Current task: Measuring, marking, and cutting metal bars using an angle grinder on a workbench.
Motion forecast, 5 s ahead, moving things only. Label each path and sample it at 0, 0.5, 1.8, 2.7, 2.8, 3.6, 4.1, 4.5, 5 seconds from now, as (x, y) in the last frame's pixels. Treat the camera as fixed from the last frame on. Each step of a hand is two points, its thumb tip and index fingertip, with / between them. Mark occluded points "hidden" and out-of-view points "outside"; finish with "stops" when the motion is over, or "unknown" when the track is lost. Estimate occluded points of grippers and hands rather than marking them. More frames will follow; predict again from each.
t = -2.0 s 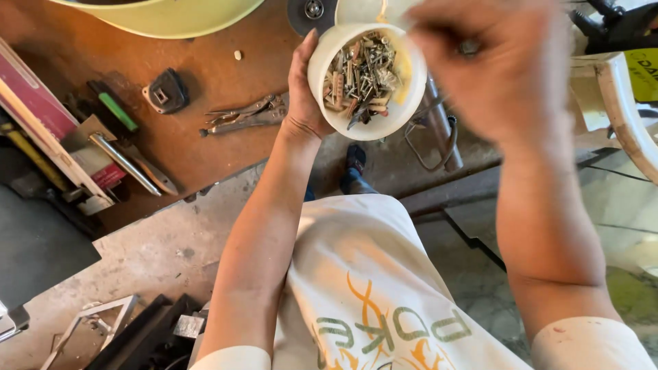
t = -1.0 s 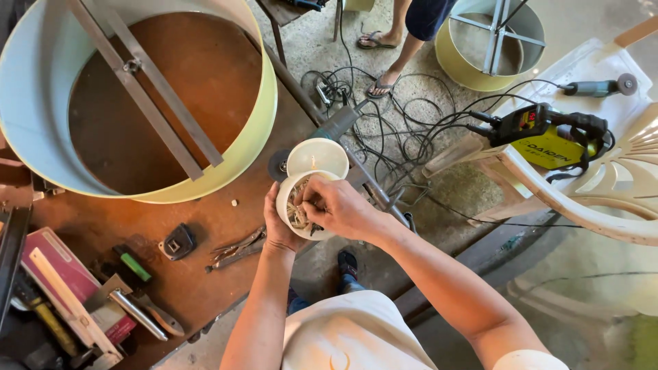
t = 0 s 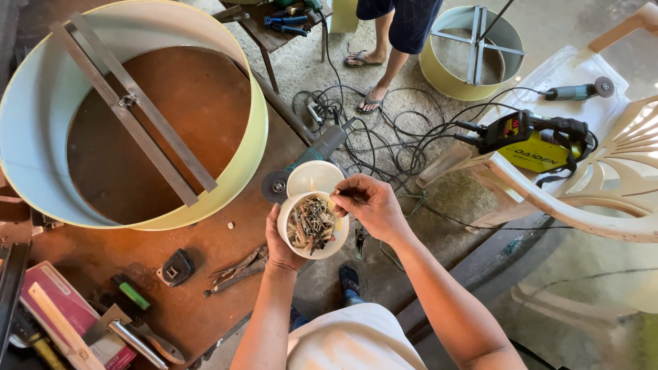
white plastic tub of screws: (313, 225) (312, 226) (313, 225) (300, 199) (306, 195) (300, 198) (286, 200) (289, 200) (289, 208)
small bunch of wall plugs: (336, 192) (335, 194) (396, 110) hidden hidden hidden hidden hidden hidden
left hand: (274, 206)/(307, 196) (274, 207)/(308, 197) (274, 204)/(307, 193) (258, 181)/(294, 169) (257, 183)/(291, 170) (251, 188)/(284, 174) (240, 190)/(279, 172) (241, 191)/(277, 174) (248, 196)/(278, 183)
right hand: (336, 199)/(338, 194) (335, 201)/(337, 197) (392, 117)/(394, 108) (279, 197)/(284, 194) (277, 196)/(287, 193) (278, 209)/(276, 204) (267, 193)/(272, 192) (273, 189)/(273, 192) (269, 212)/(269, 206)

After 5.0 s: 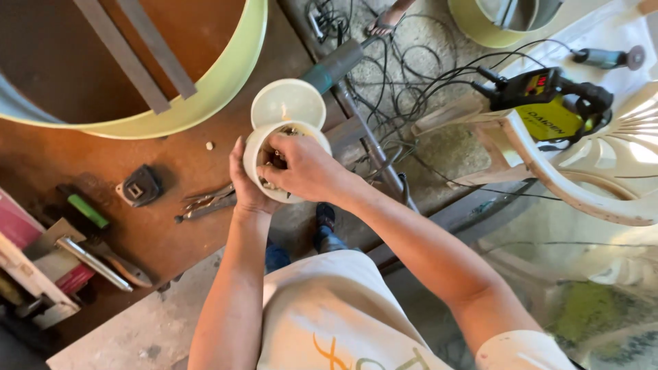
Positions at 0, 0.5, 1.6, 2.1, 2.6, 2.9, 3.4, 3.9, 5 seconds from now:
white plastic tub of screws: (283, 162) (298, 161) (295, 164) (298, 178) (297, 181) (316, 189) (328, 189) (310, 170) (316, 170)
round white plastic lid: (288, 106) (288, 106) (288, 106) (288, 106) (288, 106) (342, 134) (388, 138) (353, 154) (383, 152)
small bunch of wall plugs: hidden (335, 134) (410, 86) outside hidden hidden hidden hidden hidden
left hand: (235, 141)/(273, 131) (248, 137)/(286, 124) (251, 141)/(286, 130) (253, 154)/(288, 142) (252, 156)/(287, 145) (279, 153)/(314, 152) (288, 154)/(327, 153) (266, 153)/(305, 136) (264, 154)/(304, 138)
right hand: (264, 167)/(264, 159) (361, 95)/(312, 108) (460, 51)/(395, 53) outside unknown

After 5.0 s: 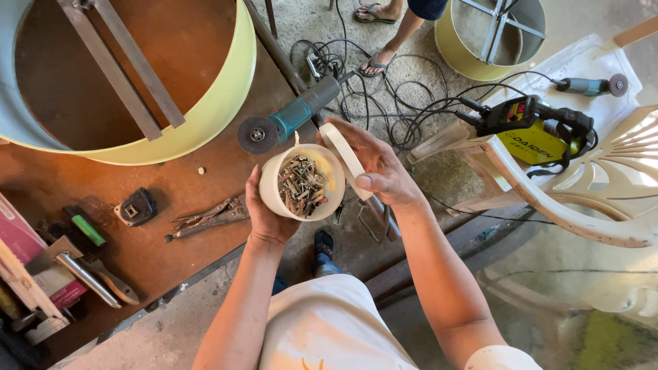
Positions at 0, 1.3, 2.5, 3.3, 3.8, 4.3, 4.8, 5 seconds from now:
white plastic tub of screws: (302, 183) (294, 178) (254, 235) (250, 280) hidden hidden hidden hidden
round white plastic lid: (345, 161) (319, 169) (214, 247) (240, 283) hidden hidden hidden hidden
left hand: (253, 167)/(292, 153) (247, 166)/(282, 146) (224, 236)/(257, 219) (233, 279)/(234, 261) unknown
right hand: (361, 183)/(330, 121) (331, 193)/(319, 122) (257, 245)/(247, 195) (251, 251)/(250, 269) (290, 207)/(305, 200) (285, 222)/(294, 209) (326, 247)/(326, 233) (321, 211)/(322, 201)

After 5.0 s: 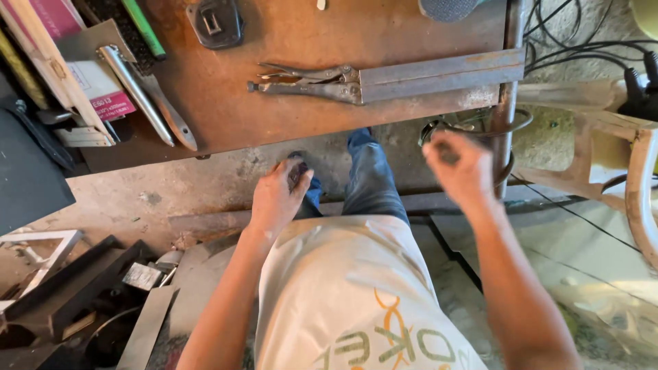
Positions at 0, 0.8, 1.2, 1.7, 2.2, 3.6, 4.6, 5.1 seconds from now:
black tape measure: (215, 22) (215, 22) (173, 4) (141, 1) outside outside (444, 36) (447, 67)
small white chalk piece: (322, 4) (322, 4) (285, 5) hidden hidden hidden (566, 140) (507, 146)
left hand: (309, 172)/(298, 162) (223, 64)/(178, 12) (190, 32)/outside outside outside outside (453, 55)/(444, 44) (448, 77)/(438, 64)
right hand: (427, 149)/(435, 137) (305, 67)/(306, 48) (286, 13)/(292, 8) (276, 14)/(286, 8) outside outside (571, 145)/(582, 123) (510, 147)/(508, 140)

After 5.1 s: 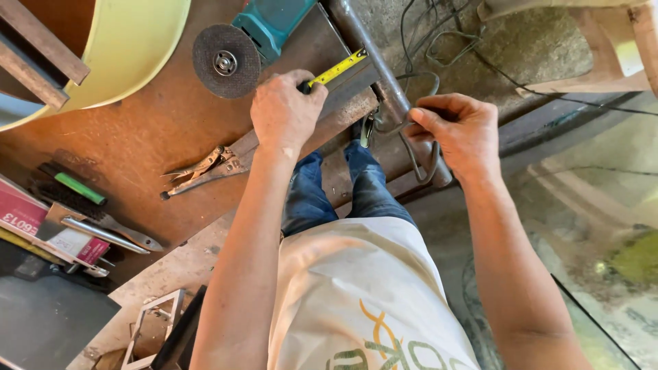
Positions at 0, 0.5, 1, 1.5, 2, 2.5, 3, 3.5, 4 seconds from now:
black tape measure: (302, 88) (297, 89) (294, 90) (295, 91) (295, 90) (294, 93) (296, 93) (281, 97) (91, 159)
small white chalk piece: (410, 113) (363, 65) (346, 57) (343, 59) (343, 58) (346, 58) (342, 58) (353, 109) (344, 113)
left hand: (321, 85)/(310, 77) (316, 87)/(306, 78) (314, 87)/(300, 76) (315, 91)/(302, 81) (315, 89)/(301, 78) (315, 91)/(302, 82) (317, 92)/(303, 81) (297, 89)/(290, 80) (115, 131)/(90, 128)
right hand: (418, 110)/(416, 101) (367, 68)/(369, 61) (350, 60)/(353, 50) (348, 62)/(348, 55) (348, 66)/(348, 58) (349, 62)/(350, 53) (347, 65)/(346, 56) (357, 111)/(359, 103) (347, 112)/(349, 109)

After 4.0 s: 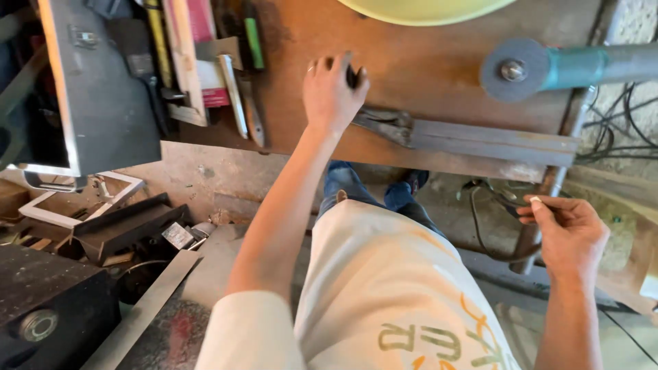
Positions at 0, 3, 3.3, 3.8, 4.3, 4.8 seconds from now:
black tape measure: (347, 76) outside stops
metal try square: (185, 57) (455, 215) (463, 218) (462, 215) (474, 210) (479, 233)
teal and grey angle grinder: (576, 67) (576, 67) (576, 67) (576, 67) (557, 70) (518, 75)
left hand: (364, 70)/(351, 52) (483, 173)/(452, 157) (483, 169)/(458, 153) (481, 159)/(466, 145) (562, 75)/(587, 43) (521, 72)/(517, 52)
right hand: (538, 201)/(541, 201) (453, 247)/(454, 245) (459, 245)/(452, 245) (459, 240)/(450, 243) (468, 233)/(459, 243) (475, 252)/(467, 263)

